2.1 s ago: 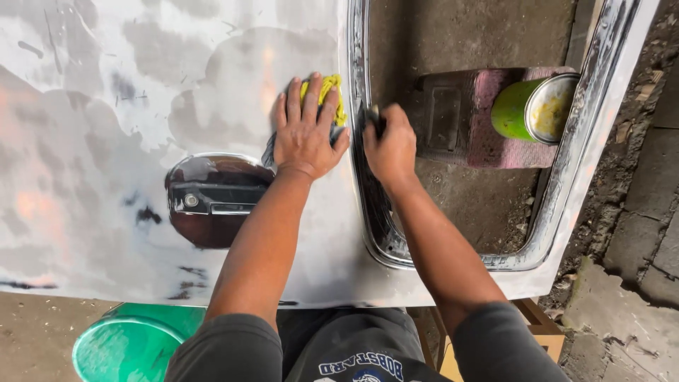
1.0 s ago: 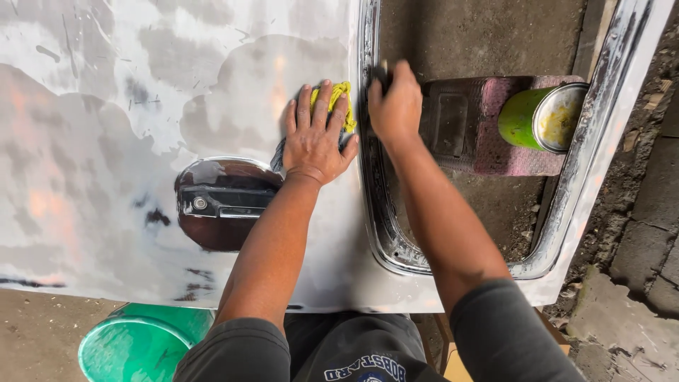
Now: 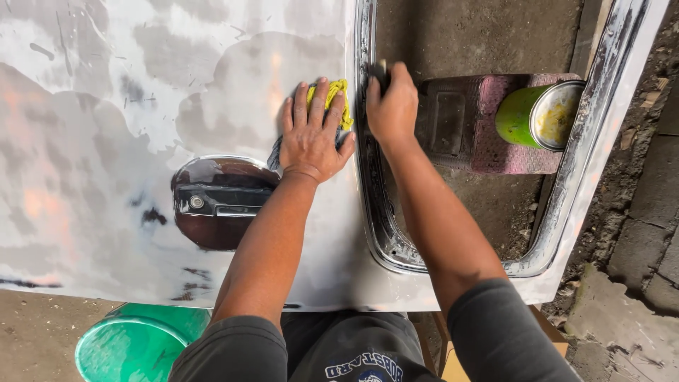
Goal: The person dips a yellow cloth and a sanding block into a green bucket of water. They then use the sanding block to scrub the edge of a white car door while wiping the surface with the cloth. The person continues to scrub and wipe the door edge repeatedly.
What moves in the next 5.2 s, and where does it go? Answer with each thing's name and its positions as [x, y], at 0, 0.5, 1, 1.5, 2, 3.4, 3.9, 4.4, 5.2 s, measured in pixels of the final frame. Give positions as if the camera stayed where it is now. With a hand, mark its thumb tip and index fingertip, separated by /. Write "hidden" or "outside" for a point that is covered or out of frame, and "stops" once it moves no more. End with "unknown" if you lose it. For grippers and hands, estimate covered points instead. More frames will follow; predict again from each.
dark grey sanding block: [380, 77] [381, 97] [383, 109] [396, 102] [402, 131] [378, 112] [377, 91] [378, 81] [384, 94]
right hand: [375, 76]/[386, 74] [376, 96]/[386, 91] [376, 110]/[386, 106] [399, 79]/[392, 75] [400, 118]/[387, 93] [371, 113]/[383, 112] [372, 95]/[384, 94] [375, 83]/[385, 82] [374, 94]/[380, 91]

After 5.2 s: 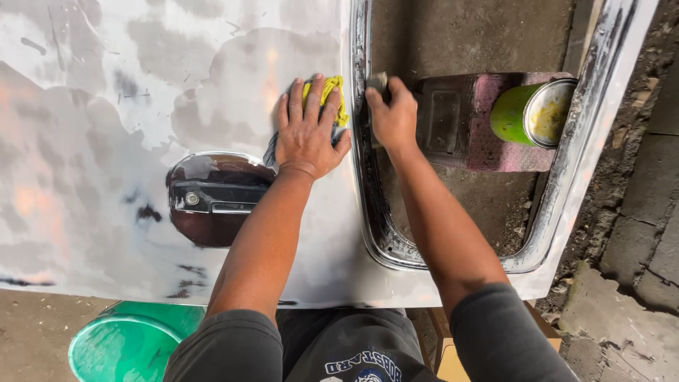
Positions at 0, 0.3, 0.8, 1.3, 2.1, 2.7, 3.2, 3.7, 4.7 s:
dark grey sanding block: [379, 89] [378, 107] [379, 125] [378, 122] [377, 64] [376, 66] [376, 101] [375, 105] [376, 46]
right hand: [369, 90]/[375, 86] [369, 105]/[375, 102] [372, 124]/[382, 111] [371, 126]/[380, 113] [367, 64]/[377, 57] [368, 65]/[379, 59] [368, 102]/[377, 92] [369, 107]/[378, 92] [367, 47]/[380, 33]

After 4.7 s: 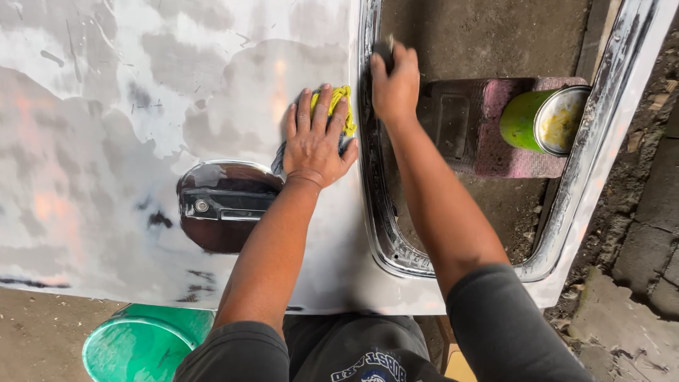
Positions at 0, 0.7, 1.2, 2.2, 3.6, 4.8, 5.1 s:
dark grey sanding block: [385, 55] [383, 99] [381, 63] [389, 172] [380, 139] [389, 203] [384, 152]
right hand: [376, 56]/[389, 43] [377, 103]/[387, 85] [374, 68]/[384, 56] [383, 168]/[391, 151] [373, 138]/[383, 128] [381, 204]/[392, 192] [383, 155]/[395, 144]

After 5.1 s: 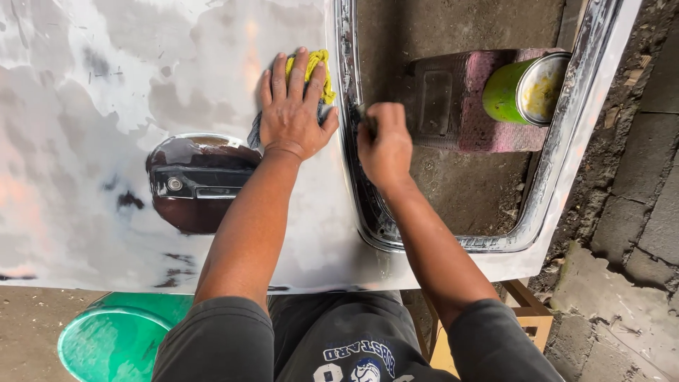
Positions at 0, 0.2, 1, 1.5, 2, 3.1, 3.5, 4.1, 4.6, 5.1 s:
yellow and grey cloth: [303, 82] [303, 82] [306, 82] [354, 200] [355, 155] [372, 219] [398, 237] [296, 151] [292, 142] [297, 120]
dark grey sanding block: [366, 121] [355, 137] [376, 177] [391, 201] [405, 198] [434, 217] [433, 217] [404, 230] [379, 231] [377, 227]
left hand: [335, 110]/[320, 62] [334, 111]/[320, 64] [336, 110]/[326, 62] [369, 216]/[373, 185] [367, 171]/[372, 142] [383, 237]/[383, 230] [392, 251]/[399, 242] [300, 176]/[282, 155] [309, 146]/[274, 120] [314, 119]/[279, 93]
right hand: [366, 125]/[378, 112] [347, 150]/[359, 131] [368, 187]/[380, 174] [394, 198]/[395, 189] [406, 197]/[408, 189] [435, 217]/[437, 210] [439, 217]/[439, 211] [408, 233]/[411, 227] [379, 235]/[383, 221] [373, 230]/[381, 218]

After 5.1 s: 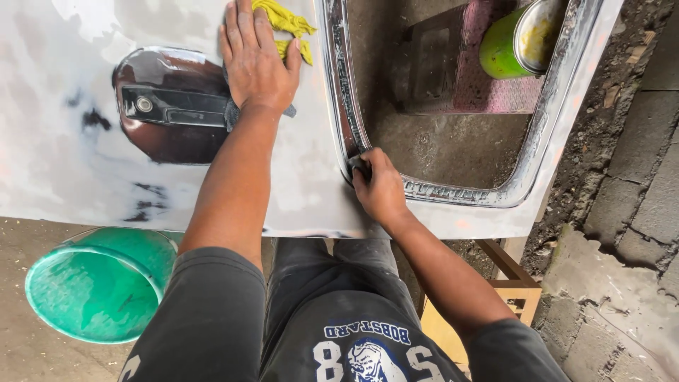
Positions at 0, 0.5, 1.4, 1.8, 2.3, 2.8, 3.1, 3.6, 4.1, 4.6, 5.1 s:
dark grey sanding block: [360, 168] [356, 155] [354, 142] [357, 156] [352, 127] [345, 92] [343, 60] [342, 61] [340, 35] outside outside
right hand: [356, 171]/[365, 158] [352, 163]/[363, 149] [350, 149]/[361, 137] [353, 158]/[364, 146] [347, 125]/[358, 115] [340, 95]/[353, 86] [336, 57]/[347, 47] [337, 60]/[349, 50] [334, 37]/[347, 25] outside outside

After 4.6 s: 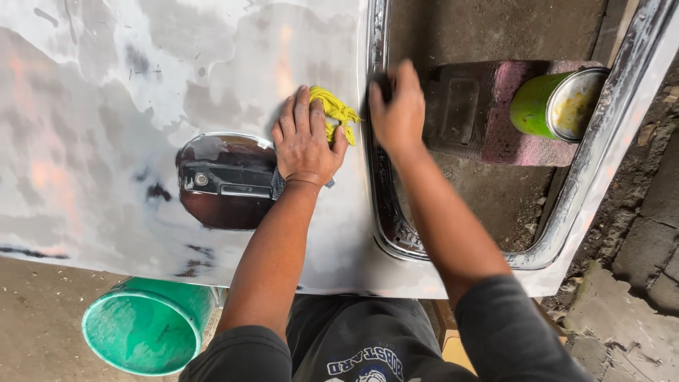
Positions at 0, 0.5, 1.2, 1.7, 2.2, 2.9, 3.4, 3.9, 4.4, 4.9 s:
yellow and grey cloth: [325, 119] [325, 121] [324, 119] [327, 118] [352, 30] [304, 13] [334, 103] outside outside [295, 51]
dark grey sanding block: [382, 88] [386, 73] [389, 116] [388, 76] [382, 93] stops
left hand: [340, 130]/[316, 103] [340, 130]/[315, 103] [339, 129]/[315, 102] [341, 131]/[318, 98] [377, 24]/[367, 3] [328, 24]/outside [352, 174]/[353, 134] [381, 11]/outside [378, 11]/outside [330, 85]/[315, 38]
right hand: [375, 86]/[391, 76] [380, 74]/[396, 65] [382, 117]/[396, 107] [382, 76]/[396, 65] [378, 95]/[395, 83] stops

